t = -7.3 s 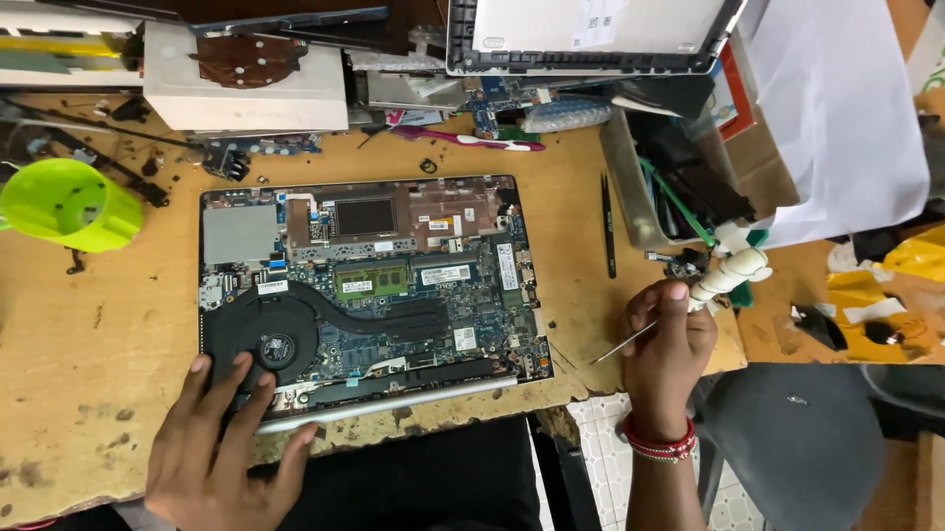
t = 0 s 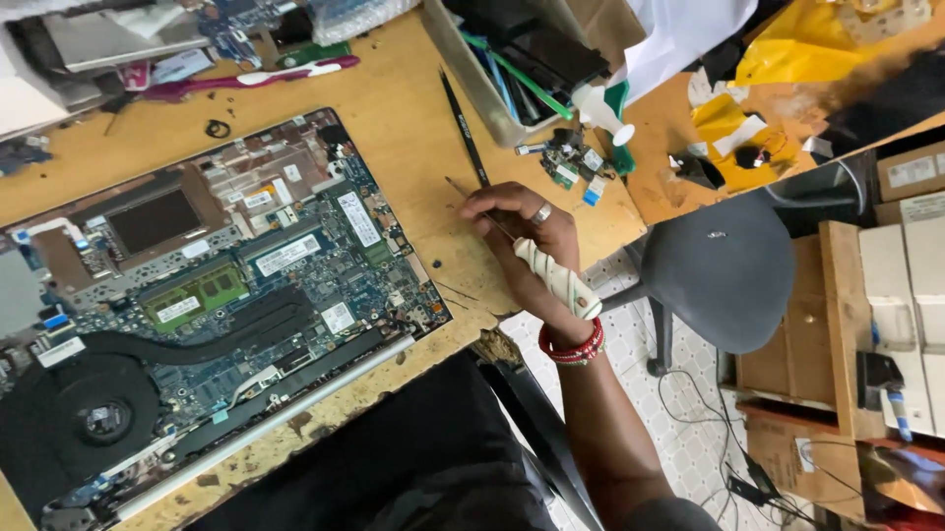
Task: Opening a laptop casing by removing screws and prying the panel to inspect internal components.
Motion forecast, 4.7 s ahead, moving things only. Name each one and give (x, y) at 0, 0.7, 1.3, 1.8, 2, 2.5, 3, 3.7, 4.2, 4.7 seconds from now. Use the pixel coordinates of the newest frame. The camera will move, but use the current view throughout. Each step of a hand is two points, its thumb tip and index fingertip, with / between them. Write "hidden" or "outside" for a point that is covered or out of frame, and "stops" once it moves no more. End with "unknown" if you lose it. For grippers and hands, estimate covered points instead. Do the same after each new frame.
screwdriver with white wrapped handle: (543, 268) (600, 222) (434, 174) (421, 175) (421, 175) (420, 177) (424, 177) (522, 279) (388, 293) (370, 282)
right hand: (475, 219)/(463, 208) (502, 213)/(499, 211) (473, 210)/(468, 183) (474, 223)/(451, 199) (478, 224)/(451, 196) (464, 233)/(459, 199) (477, 225)/(463, 201) (426, 299)/(416, 306) (312, 338)/(329, 345) (309, 325)/(315, 326)

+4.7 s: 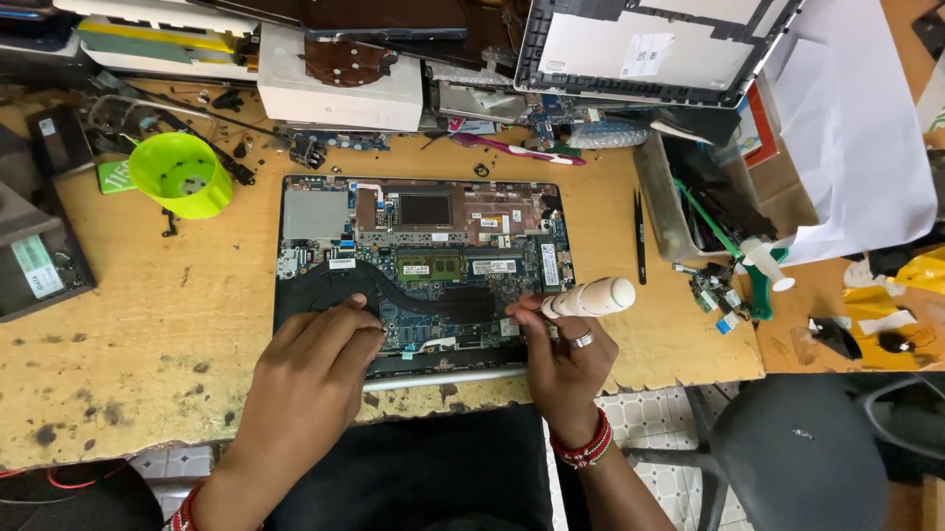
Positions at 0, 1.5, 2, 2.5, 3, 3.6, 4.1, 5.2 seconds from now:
screwdriver with white wrapped handle: (579, 301) (534, 304) (538, 295) (549, 278) (551, 293) (559, 286) (576, 256) (548, 206)
left hand: (363, 340)/(380, 336) (563, 336)/(562, 289) (540, 318)/(529, 316) (543, 351)/(514, 298) (494, 351)/(474, 305) (489, 343)/(474, 307) (477, 323)/(471, 297) (570, 234)/(513, 207)
right hand: (519, 313)/(521, 316) (525, 323)/(518, 322) (510, 327)/(513, 314) (517, 319)/(514, 314) (503, 320)/(504, 303) (510, 314)/(511, 296) (531, 280)/(514, 276) (514, 280)/(538, 308)

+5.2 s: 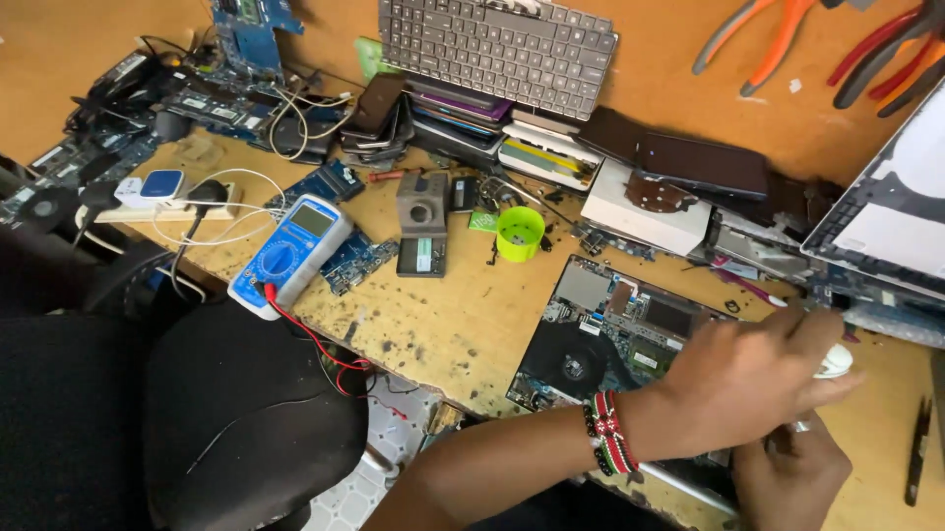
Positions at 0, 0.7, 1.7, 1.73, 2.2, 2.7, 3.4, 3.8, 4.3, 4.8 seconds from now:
screwdriver with white wrapped handle: (830, 363) (830, 394) (824, 385) (821, 388) (769, 355) (771, 387) (765, 388) (755, 392) (754, 393) (757, 371)
left hand: (863, 389)/(803, 347) (773, 404)/(786, 385) (716, 323)/(730, 331) (711, 323)/(723, 330) (685, 326)/(701, 319) (687, 311)/(708, 300) (686, 317)/(704, 310) (686, 319)/(706, 311) (687, 322)/(705, 316) (761, 351)/(829, 338)
right hand: (752, 419)/(772, 459) (759, 403)/(772, 369) (775, 414)/(772, 402) (772, 411)/(770, 401) (756, 394)/(757, 357) (719, 388)/(721, 379) (704, 390)/(707, 384) (702, 392)/(705, 386) (696, 389)/(700, 384) (699, 388)/(705, 393)

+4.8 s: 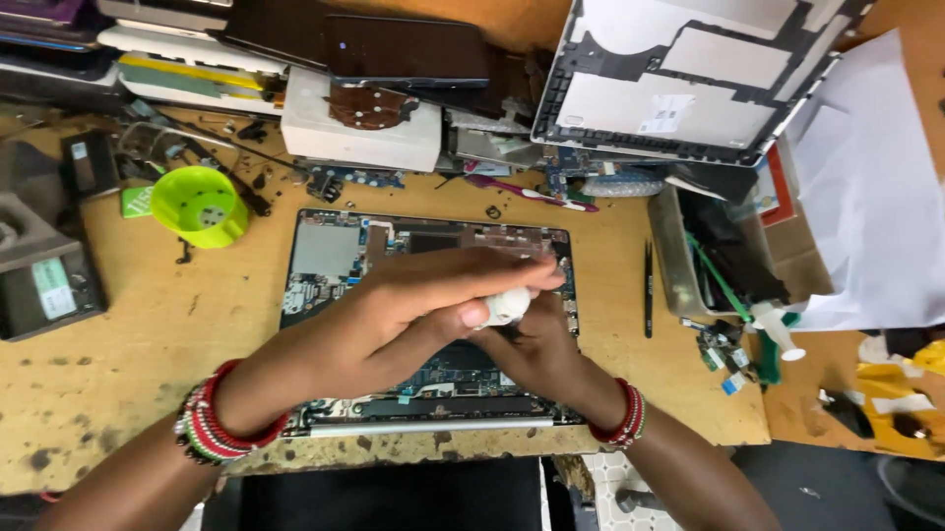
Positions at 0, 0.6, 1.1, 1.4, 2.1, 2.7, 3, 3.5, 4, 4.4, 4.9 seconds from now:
screwdriver with white wrapped handle: (502, 307) (463, 319) (449, 334) (459, 324) (468, 322) (458, 320) (493, 306) (501, 286) (492, 321) (492, 351) (504, 342)
left hand: (478, 318)/(545, 270) (478, 349)/(476, 290) (466, 334)/(510, 322) (469, 333)/(470, 330) (471, 341)/(492, 336) (478, 342)/(454, 326) (474, 337)/(492, 288) (446, 299)/(478, 199) (476, 351)/(509, 253) (480, 361)/(526, 307) (489, 384)/(517, 276)
right hand: (466, 328)/(475, 329) (453, 340)/(453, 329) (462, 339)/(451, 321) (456, 356)/(449, 326) (463, 341)/(445, 334) (449, 356)/(448, 330) (457, 337)/(448, 315) (456, 339)/(446, 328) (466, 349)/(471, 347) (464, 361)/(458, 355) (459, 370)/(446, 336)

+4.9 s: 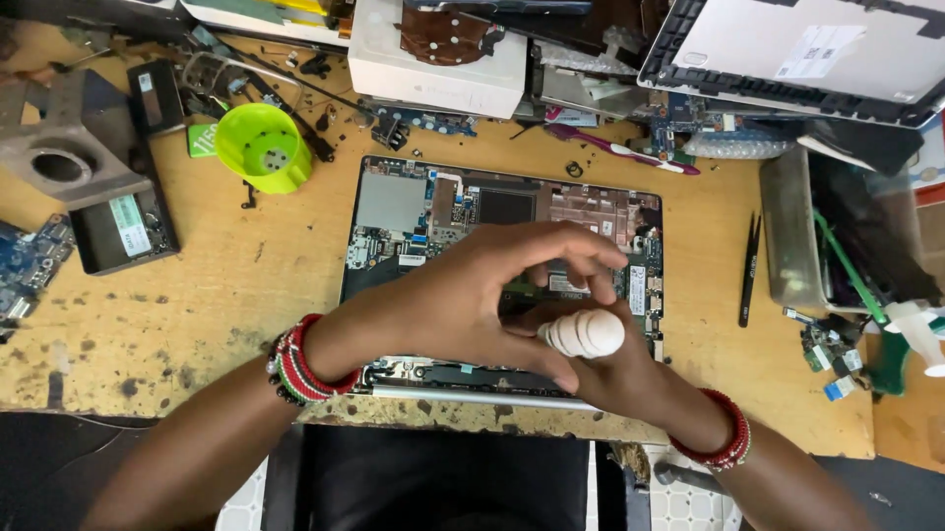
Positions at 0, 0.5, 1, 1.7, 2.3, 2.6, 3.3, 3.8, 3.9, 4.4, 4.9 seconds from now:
screwdriver with white wrapped handle: (580, 333) (588, 338) (541, 367) (523, 362) (556, 355) (561, 328) (594, 349) (646, 282) (693, 258) (684, 232) (681, 224)
left hand: (571, 393)/(619, 271) (543, 360)/(584, 329) (550, 361)/(551, 365) (555, 366)/(595, 381) (572, 363)/(539, 350) (498, 374)/(530, 294) (485, 166)/(502, 181) (432, 299)/(445, 243) (386, 348)/(404, 249) (353, 381)/(375, 278) (352, 385)/(388, 273)
right hand: (527, 360)/(514, 319) (538, 363)/(501, 339) (531, 366)/(515, 341) (535, 362)/(518, 354) (523, 356)/(529, 347) (525, 360)/(516, 341) (536, 373)/(513, 341) (576, 320)/(543, 293) (600, 305)/(570, 276) (602, 295)/(574, 269) (602, 289)/(575, 262)

